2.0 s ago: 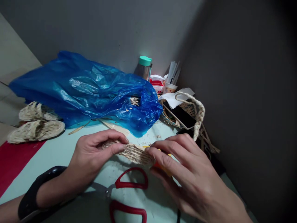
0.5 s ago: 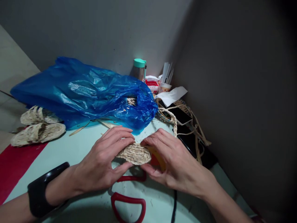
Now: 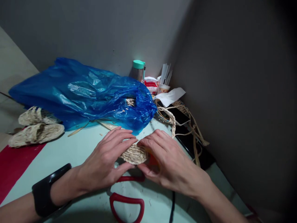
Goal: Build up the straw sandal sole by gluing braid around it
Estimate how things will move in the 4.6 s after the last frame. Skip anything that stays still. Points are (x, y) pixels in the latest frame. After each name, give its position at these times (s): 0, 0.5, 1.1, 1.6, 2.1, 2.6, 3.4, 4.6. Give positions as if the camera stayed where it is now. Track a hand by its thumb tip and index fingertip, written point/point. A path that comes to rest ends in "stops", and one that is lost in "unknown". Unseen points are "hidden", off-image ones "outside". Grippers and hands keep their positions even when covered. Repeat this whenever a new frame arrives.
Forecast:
woven straw sandal sole with braid tail: (132, 154) (131, 155) (131, 152) (132, 148) (132, 149) (132, 154) (124, 162) (131, 169)
left hand: (132, 160)/(139, 142) (128, 159)/(137, 147) (124, 151)/(133, 142) (129, 154)/(133, 132) (125, 150)/(131, 140) (117, 125)/(121, 127) (133, 150)/(132, 151) (127, 137)/(130, 137)
right hand: (140, 163)/(138, 148) (139, 164)/(136, 150) (143, 159)/(140, 147) (145, 156)/(143, 144) (145, 157)/(143, 145) (150, 160)/(144, 148) (145, 162)/(134, 143) (140, 149)/(140, 156)

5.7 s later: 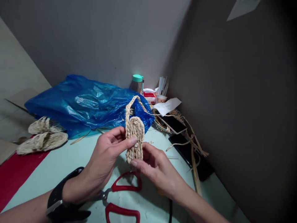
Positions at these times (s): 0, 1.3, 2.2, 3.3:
woven straw sandal sole with braid tail: (135, 140) (109, 162) (125, 182) (128, 172)
left hand: (139, 137)/(136, 134) (114, 154)/(121, 151) (123, 173)/(133, 170) (120, 164)/(135, 164)
right hand: (128, 165)/(131, 157) (263, 219)/outside (161, 167)/(158, 155) (156, 136)/(151, 149)

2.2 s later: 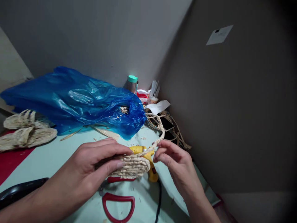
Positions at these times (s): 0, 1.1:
woven straw sandal sole with braid tail: (129, 167) (130, 159)
left hand: (128, 158)/(136, 155) (122, 153)/(136, 152)
right hand: (157, 153)/(153, 146) (152, 130)/(147, 142)

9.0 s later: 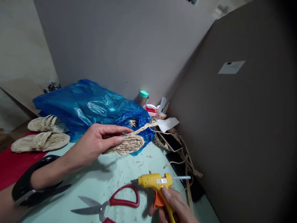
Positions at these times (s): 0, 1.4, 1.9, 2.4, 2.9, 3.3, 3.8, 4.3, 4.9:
woven straw sandal sole with braid tail: (124, 144) (133, 161) (132, 159) (131, 155) (133, 158) (132, 158) (133, 157) (135, 157) (136, 163)
yellow hot glue gun: (159, 187) (151, 175) stops
left hand: (127, 137)/(133, 133) (134, 154)/(139, 153) (134, 152)/(139, 151) (135, 150)/(137, 148) (135, 151)/(141, 150) (134, 151)/(139, 151) (135, 151)/(139, 149) (134, 152)/(139, 147) (137, 156)/(141, 147)
right hand: (164, 181)/(152, 207) (153, 160)/(150, 154) (153, 161)/(147, 154) (153, 165)/(144, 151) (155, 163)/(146, 155) (153, 163)/(144, 158) (147, 162)/(143, 153) (147, 158)/(143, 148) (151, 156)/(143, 148)

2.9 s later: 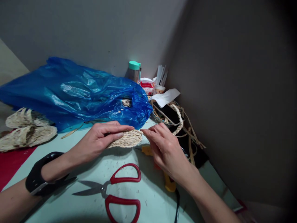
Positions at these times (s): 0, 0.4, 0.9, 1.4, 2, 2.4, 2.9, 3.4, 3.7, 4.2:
woven straw sandal sole with braid tail: (125, 139) (125, 139) (126, 138) (128, 138) (130, 143) (123, 156) (120, 155) (132, 165) (134, 171) (134, 180)
left hand: (126, 132)/(134, 130) (126, 132)/(133, 131) (127, 131)/(133, 129) (126, 133)/(132, 127) (131, 136)/(136, 127) (134, 137)/(132, 137) (125, 130)/(122, 132) (131, 140)/(130, 135) (128, 154)/(132, 141) (123, 172)/(134, 155)
right hand: (152, 140)/(140, 134) (150, 140)/(139, 137) (143, 141)/(137, 133) (142, 136)/(137, 127) (147, 134)/(137, 126) (143, 142)/(128, 128) (130, 144)/(129, 140) (132, 147)/(131, 151) (131, 155)/(128, 160) (129, 166)/(126, 171)

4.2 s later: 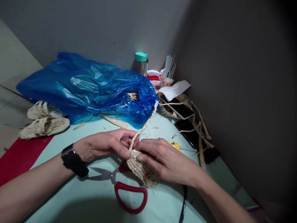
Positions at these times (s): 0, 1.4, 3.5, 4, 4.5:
woven straw sandal sole with braid tail: (142, 169) (142, 162) (136, 161) outside outside
left hand: (131, 161)/(141, 145) (136, 123)/(138, 124) unknown
right hand: (137, 156)/(134, 161) (141, 143)/(139, 148) (146, 145)/(140, 140) (112, 201)/(115, 191) (91, 212)/(99, 200)

